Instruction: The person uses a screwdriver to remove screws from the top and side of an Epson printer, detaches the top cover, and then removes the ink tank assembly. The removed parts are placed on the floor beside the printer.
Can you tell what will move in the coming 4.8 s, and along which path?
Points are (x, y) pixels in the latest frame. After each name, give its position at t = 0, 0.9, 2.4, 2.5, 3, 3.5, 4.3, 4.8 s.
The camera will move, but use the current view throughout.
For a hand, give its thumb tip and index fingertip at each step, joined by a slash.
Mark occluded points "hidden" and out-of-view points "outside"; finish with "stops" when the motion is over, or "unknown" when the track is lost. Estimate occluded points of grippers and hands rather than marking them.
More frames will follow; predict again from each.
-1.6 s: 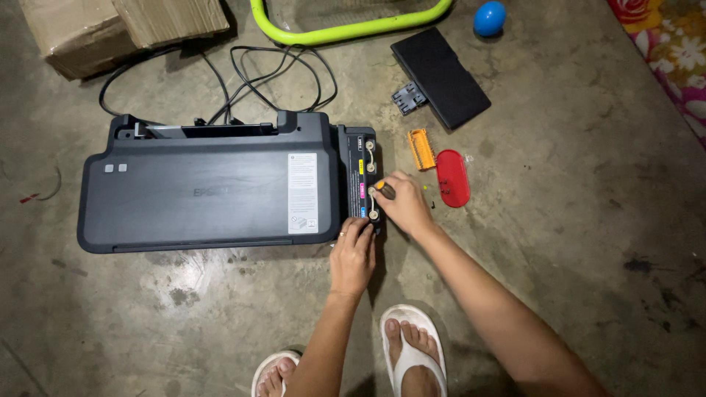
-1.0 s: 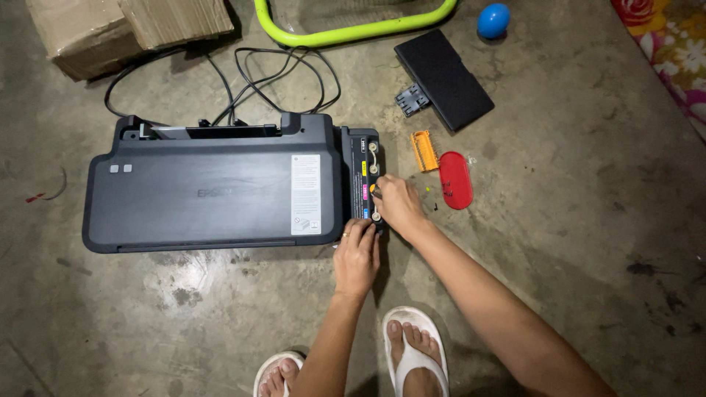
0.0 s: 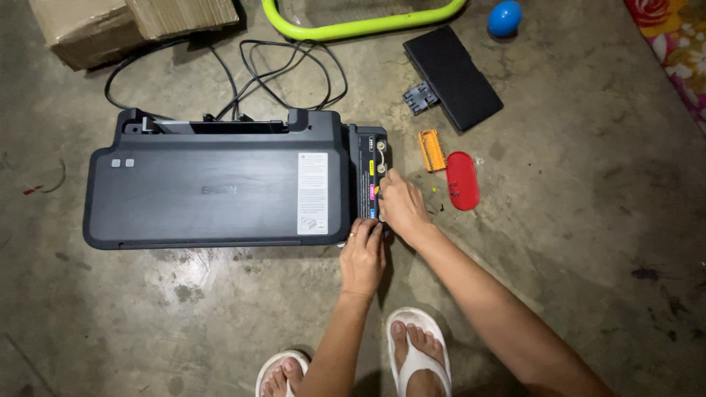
orange and black screwdriver: (378, 191) (479, 192) (494, 173) (493, 173) (490, 174) (540, 205) (421, 150) (389, 163)
linked cyan and magenta ink plugs: (411, 202) (458, 190) (480, 190) stops
right hand: (382, 199)/(386, 191) (462, 175)/(459, 173) (476, 183)/(476, 180) (475, 183)/(475, 180) (473, 185)/(472, 180) (554, 186)/(550, 183) (423, 139)/(427, 138) (380, 166)/(387, 163)

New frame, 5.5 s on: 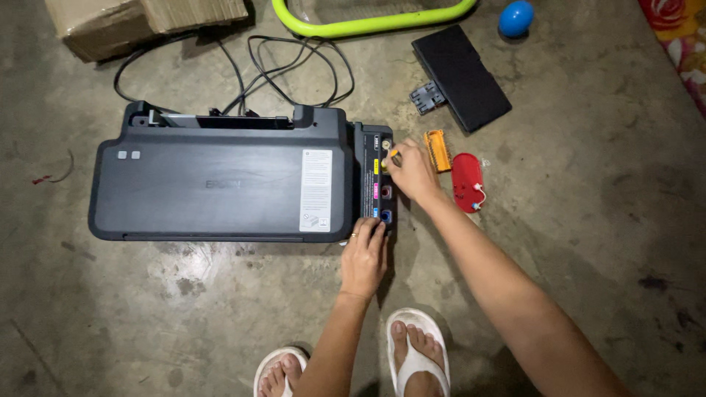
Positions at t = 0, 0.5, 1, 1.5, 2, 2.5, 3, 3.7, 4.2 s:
orange and black screwdriver: (395, 157) (393, 158) (388, 138) (385, 141) (387, 141) (404, 137) (435, 161) (502, 179) (493, 158)
linked yellow and black ink plugs: (386, 153) (385, 152) (386, 162) (384, 163) (384, 163) (391, 154) (415, 151) (478, 166) (477, 167)
right hand: (387, 160)/(392, 155) (386, 166)/(391, 156) (385, 144)/(391, 139) (386, 145)/(392, 140) (388, 146)/(393, 140) (391, 141)/(393, 139) (417, 142)/(415, 138) (479, 160)/(477, 157) (475, 160)/(474, 159)

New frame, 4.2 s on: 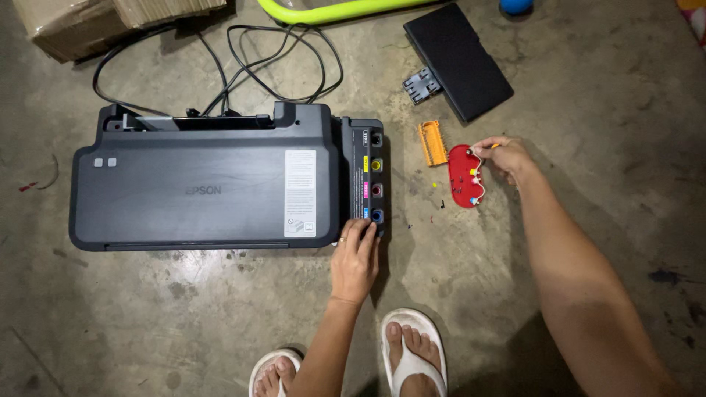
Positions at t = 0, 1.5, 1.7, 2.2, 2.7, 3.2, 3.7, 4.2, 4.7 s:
orange and black screwdriver: (496, 149) (400, 218) (388, 233) (387, 243) (383, 246) (396, 245) (401, 251) (432, 274) (467, 242)
black ink tank cover with colour labels: (365, 176) (369, 188) (367, 188) (368, 190) (363, 189) (371, 184) (375, 188) (404, 194) (445, 178)
left hand: (376, 237)/(373, 225) (358, 255)/(351, 251) (353, 256)/(345, 251) (352, 256)/(347, 255) (347, 249)/(339, 256) (351, 247)/(350, 255) (366, 244)/(372, 253) (389, 257)/(379, 249) (427, 247)/(411, 234)
right hand: (477, 152)/(476, 150) (380, 228)/(388, 210) (376, 245)/(379, 223) (377, 243)/(382, 234) (372, 244)/(377, 233) (381, 241)/(387, 230) (386, 247)/(390, 236) (414, 264)/(420, 251) (433, 243)/(454, 230)

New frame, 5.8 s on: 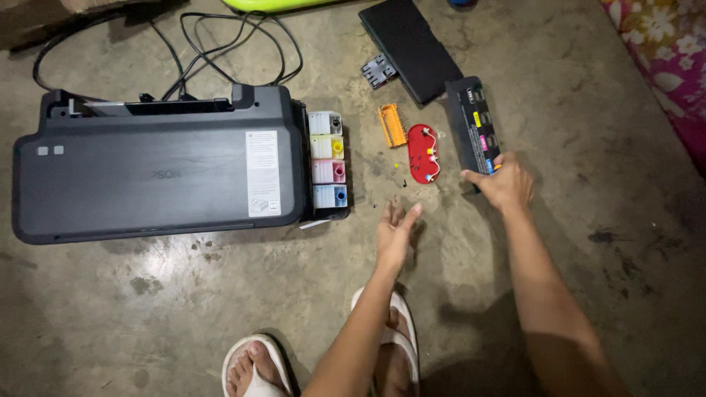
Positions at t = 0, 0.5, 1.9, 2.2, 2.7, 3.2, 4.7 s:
orange and black screwdriver: (498, 167) (501, 163) (417, 183) (458, 187) (450, 182) (446, 188) (430, 187)
linked cyan and magenta ink plugs: (436, 169) (436, 169) (436, 169) (436, 169) (436, 172) (420, 178) (359, 185)
left hand: (416, 208)/(389, 200) (396, 215)/(376, 207) (314, 236)/(314, 237) (320, 237)/(320, 238) (327, 238)/(327, 239) (369, 229)/(367, 224) (373, 193)/(373, 182)
right hand: (463, 176)/(499, 164) (466, 173)/(500, 163) (407, 181)/(408, 179) (446, 184)/(451, 180) (438, 180)/(443, 177) (432, 185)/(435, 182) (401, 177)/(400, 172)

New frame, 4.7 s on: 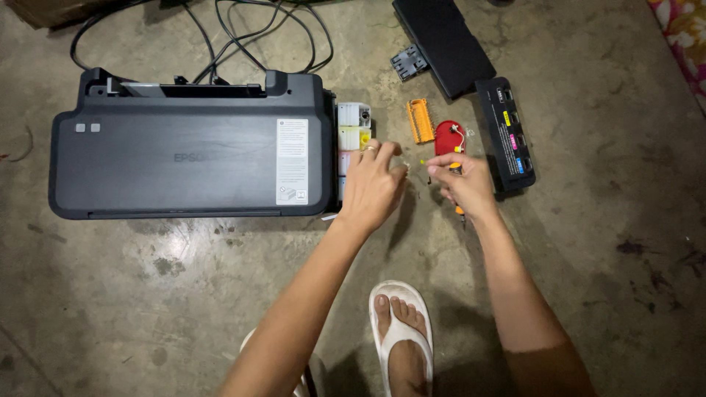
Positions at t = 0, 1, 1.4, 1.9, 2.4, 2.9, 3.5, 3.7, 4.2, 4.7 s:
orange and black screwdriver: (457, 182) (423, 175) (386, 159) (377, 161) (375, 160) (400, 179) (398, 176) (389, 183) (380, 190) (368, 190)
linked cyan and magenta ink plugs: (406, 168) (389, 167) (370, 163) (360, 164) (361, 163) (367, 171) stops
left hand: (402, 183)/(403, 172) (389, 181)/(386, 171) (378, 183)/(370, 177) (374, 182)/(366, 181) (367, 187)/(363, 178) (370, 187)/(365, 186) (374, 201)/(372, 193) (374, 219)/(361, 220) (370, 221)/(360, 220) (369, 222)/(360, 222)
right hand: (429, 170)/(428, 165) (397, 162)/(397, 166) (370, 160)/(374, 157) (362, 163)/(366, 157) (360, 163)/(362, 156) (382, 186)/(382, 183) (378, 178)/(378, 177) (376, 185)/(378, 181) (369, 189)/(372, 186) (366, 191)/(369, 186)

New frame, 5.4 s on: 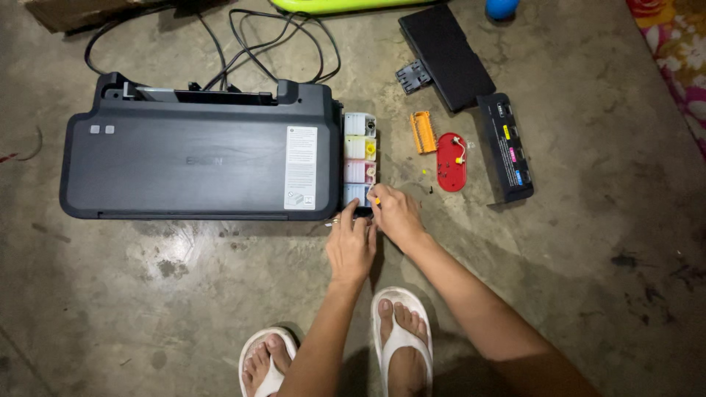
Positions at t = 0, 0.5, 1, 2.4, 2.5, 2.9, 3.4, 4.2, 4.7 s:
orange and black screwdriver: (377, 201) (408, 183) (478, 163) (406, 149) (404, 144) (403, 140) (388, 137) (387, 132) (390, 127)
linked yellow and black ink plugs: (462, 150) (462, 150) (460, 148) (387, 144) (386, 140) (382, 144) (372, 142) (370, 128) (373, 123)
left hand: (373, 226)/(367, 223) (373, 223)/(367, 223) (380, 213)/(376, 210) (376, 207)/(371, 205) (373, 207)/(369, 205) (374, 191)/(369, 191) (367, 196)/(363, 193) (362, 209)/(357, 205) (363, 211)/(357, 209)
right hand: (373, 198)/(376, 195) (392, 181)/(395, 176) (465, 159)/(468, 155) (402, 146)/(399, 140) (396, 140)/(394, 135) (387, 136)/(386, 130) (376, 141)/(378, 139) (379, 136)/(377, 142) (380, 131)/(378, 137)

